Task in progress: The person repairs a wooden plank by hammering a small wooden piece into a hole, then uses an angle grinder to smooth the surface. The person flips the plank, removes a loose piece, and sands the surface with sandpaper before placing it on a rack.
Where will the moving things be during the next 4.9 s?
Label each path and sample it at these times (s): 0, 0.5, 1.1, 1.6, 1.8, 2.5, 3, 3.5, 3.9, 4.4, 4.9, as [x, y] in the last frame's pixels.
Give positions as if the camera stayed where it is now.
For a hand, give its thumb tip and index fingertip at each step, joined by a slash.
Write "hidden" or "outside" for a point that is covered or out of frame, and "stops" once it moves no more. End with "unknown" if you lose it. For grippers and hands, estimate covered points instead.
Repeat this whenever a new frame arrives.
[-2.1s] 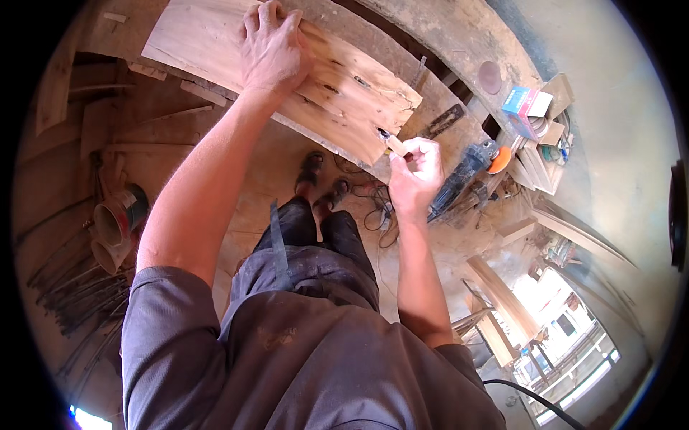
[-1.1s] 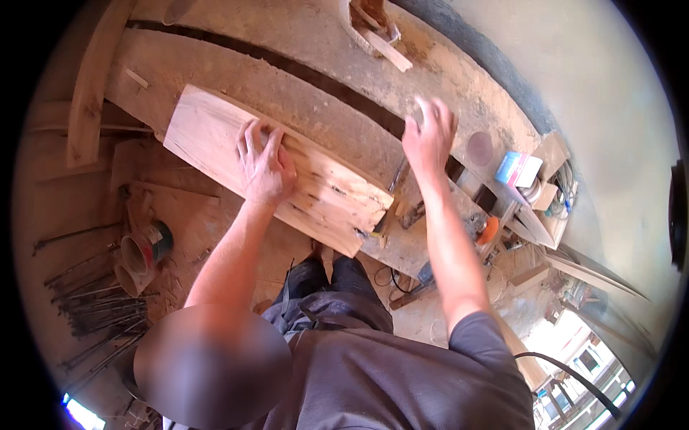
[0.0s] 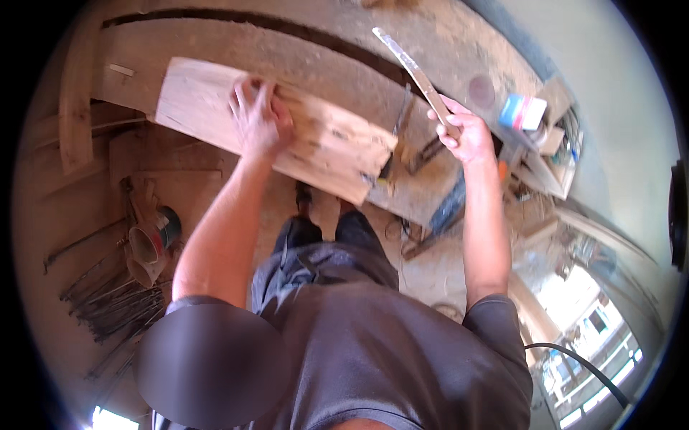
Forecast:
small wooden wedge: hidden hidden hidden hidden hidden hidden hidden [403, 175] [389, 173] [384, 166] [378, 164]
long wooden glue stick: [420, 80] [402, 226] [410, 220] [403, 223] [433, 209] hidden hidden hidden hidden hidden hidden
left hand: [273, 102]/[275, 83] [276, 93]/[279, 75] [277, 93]/[278, 75] [276, 92]/[279, 74] [276, 94]/[277, 77] [274, 98]/[279, 81] [265, 97]/[270, 81] [269, 92]/[273, 75] [270, 121]/[277, 110] [271, 125]/[279, 111] [270, 129]/[278, 111]
right hand: [451, 117]/[432, 98] [433, 258]/[422, 241] [447, 252]/[437, 237] [443, 260]/[433, 244] [462, 253]/[461, 235] [396, 3]/outside [401, 156]/[405, 151] [398, 181]/[407, 181] [386, 184]/[392, 179] [384, 179]/[384, 173] [421, 187]/[437, 170]

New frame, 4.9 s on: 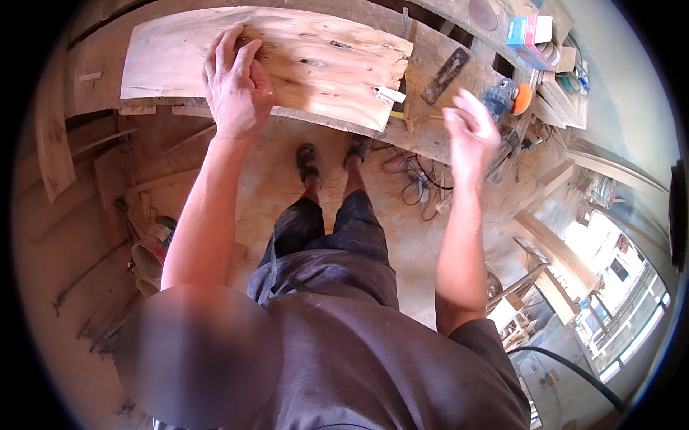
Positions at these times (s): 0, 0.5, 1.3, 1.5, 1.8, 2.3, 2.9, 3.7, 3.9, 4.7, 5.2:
small wooden wedge: [392, 95] [384, 94] [378, 89] [387, 92] [387, 92] [384, 97] stops
hatchet with wooden handle: [506, 148] [500, 154] [417, 137] [437, 145] [445, 151] [446, 146] [411, 118] [504, 182] [410, 116] [433, 147] [414, 133]
left hand: [254, 64]/[260, 41] [373, 86]/[340, 37] [368, 89]/[336, 23] [371, 88]/[338, 21] [373, 86]/[333, 21] [362, 76]/[324, 23] [309, 34]/[290, 5] [314, 29]/[292, 3] [317, 34]/[298, 3] [375, 89]/[359, 32] [364, 89]/[351, 33]
right hand: [448, 114]/[461, 92] [477, 172]/[487, 171] [363, 175]/[373, 174] [366, 176]/[376, 172] [369, 177]/[383, 174] [389, 175]/[406, 172] [395, 170]/[425, 152] [428, 176]/[450, 176] [396, 170]/[423, 159] [381, 175]/[401, 174] [379, 179]/[399, 170]

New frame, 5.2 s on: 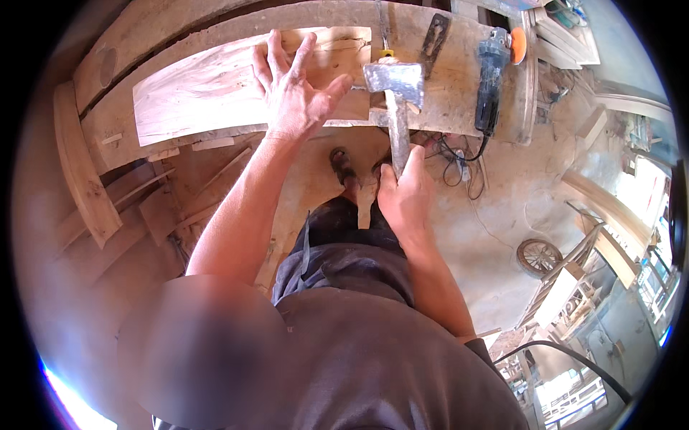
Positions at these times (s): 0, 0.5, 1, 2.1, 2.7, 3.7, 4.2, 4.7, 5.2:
pale knotty wooden plank: [253, 82] [253, 82] [253, 82] [253, 82] [253, 82] [253, 82] [253, 82] [281, 85] [269, 85]
hatchet with wooden handle: [396, 110] [395, 117] [408, 124] [407, 122] [459, 98] [410, 60] [400, 67] [434, 117] [412, 134]
left hand: [346, 83]/[313, 38] [351, 81]/[306, 32] [328, 83]/[308, 37] [316, 107]/[292, 54] [372, 122]/[296, 136] [373, 84]/[324, 116] [374, 86]/[323, 122] [343, 87]/[299, 106] [340, 92]/[304, 100]
right hand: [386, 164]/[405, 150] [390, 169]/[405, 156] [393, 177]/[415, 160] [396, 178]/[421, 156] [435, 138]/[449, 127] [417, 100]/[423, 74] [419, 99]/[421, 80] [412, 150]/[419, 141] [389, 165]/[395, 147]

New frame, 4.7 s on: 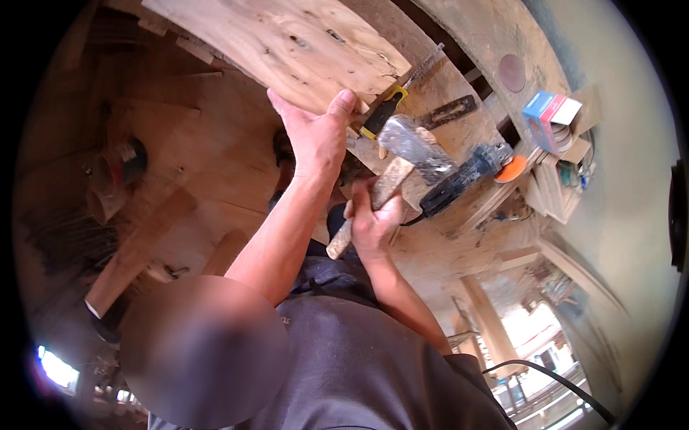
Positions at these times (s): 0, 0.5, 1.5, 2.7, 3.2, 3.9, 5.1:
pale knotty wooden plank: [296, 45] [308, 33] [330, 36] [301, 30] [301, 25] [273, 20] [273, 20]
hatchet with wooden handle: [396, 174] [365, 173] [418, 170] [420, 164] [420, 164] [420, 164] [426, 164]
blue angle grinder with orange disc: [465, 180] [465, 180] [465, 180] [468, 178] [480, 174] [474, 167] [470, 176]
left hand: [344, 91]/[293, 76] [339, 93]/[301, 74] [332, 96]/[305, 77] [300, 77]/[299, 68] [311, 83]/[295, 69] [303, 164]/[287, 147] [267, 78]/[275, 51]
right hand: [355, 186]/[367, 183] [326, 185]/[342, 172] [386, 174]/[392, 176] [394, 224]/[401, 216] [433, 178]/[458, 181] [435, 174]/[454, 181] [378, 187]/[386, 188]

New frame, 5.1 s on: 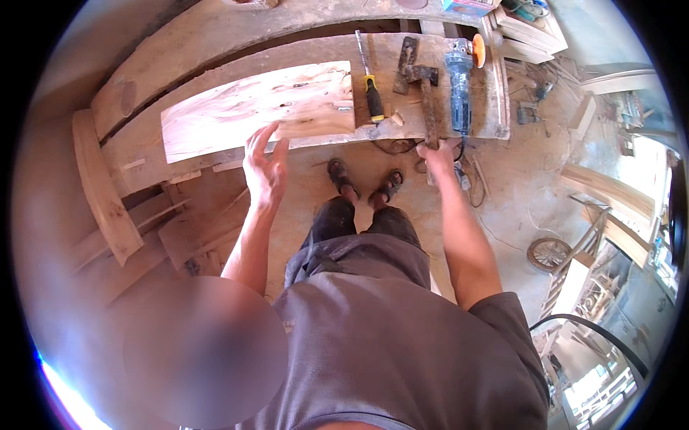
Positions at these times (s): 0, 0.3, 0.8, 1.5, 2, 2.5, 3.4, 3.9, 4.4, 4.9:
pale knotty wooden plank: [262, 107] [262, 107] [276, 119] [271, 117] [270, 119] [270, 123] [278, 120] [279, 124] [263, 118] [260, 119]
hatchet with wooden handle: [426, 102] [421, 104] [349, 147] [337, 141] [335, 146] [331, 152] [343, 147] [330, 157] [372, 148] [361, 141]
left hand: [286, 140]/[276, 125] [313, 88]/[312, 67] [387, 91]/[379, 103] [387, 87]/[379, 105] [388, 82]/[390, 100] [387, 84]/[381, 107] [391, 83]/[379, 112] [388, 93]/[396, 103] [335, 107]/[319, 59] [327, 112]/[322, 63]
right hand: [420, 148]/[427, 144] [404, 158]/[412, 159] [331, 191]/[354, 191] [320, 191]/[341, 195] [321, 192]/[339, 195] [321, 193]/[339, 192] [331, 195]/[344, 202] [320, 208]/[334, 208] [341, 192]/[351, 195] [345, 194]/[360, 187]

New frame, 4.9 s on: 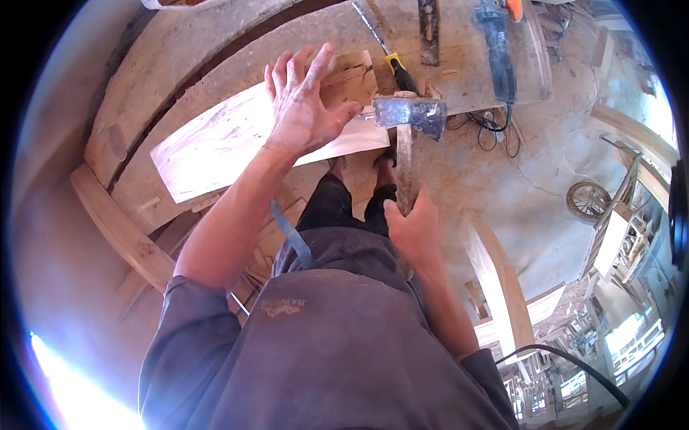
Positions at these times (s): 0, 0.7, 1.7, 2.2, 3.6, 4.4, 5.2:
small wooden wedge: [367, 113] hidden [377, 108] [354, 105] [322, 165] [385, 110] [371, 114]
hatchet with wooden handle: [407, 148] [441, 135] [450, 119] [447, 71] [402, 90] [402, 90] [437, 72]
small brown wood offcut: [433, 91] hidden hidden hidden hidden [250, 118] [250, 122]
left hand: [351, 108]/[329, 48] [358, 122]/[386, 99] [356, 114]/[383, 62] [337, 103]/[324, 46] [288, 153]/[275, 116] [268, 140]/[261, 125] [354, 118]/[357, 112]
right hand: [393, 203]/[407, 190] [410, 180]/[417, 179] [421, 158]/[425, 157] [429, 110]/[444, 103] [331, 167]/[331, 142] [402, 107]/[400, 97] [429, 126]/[453, 115]

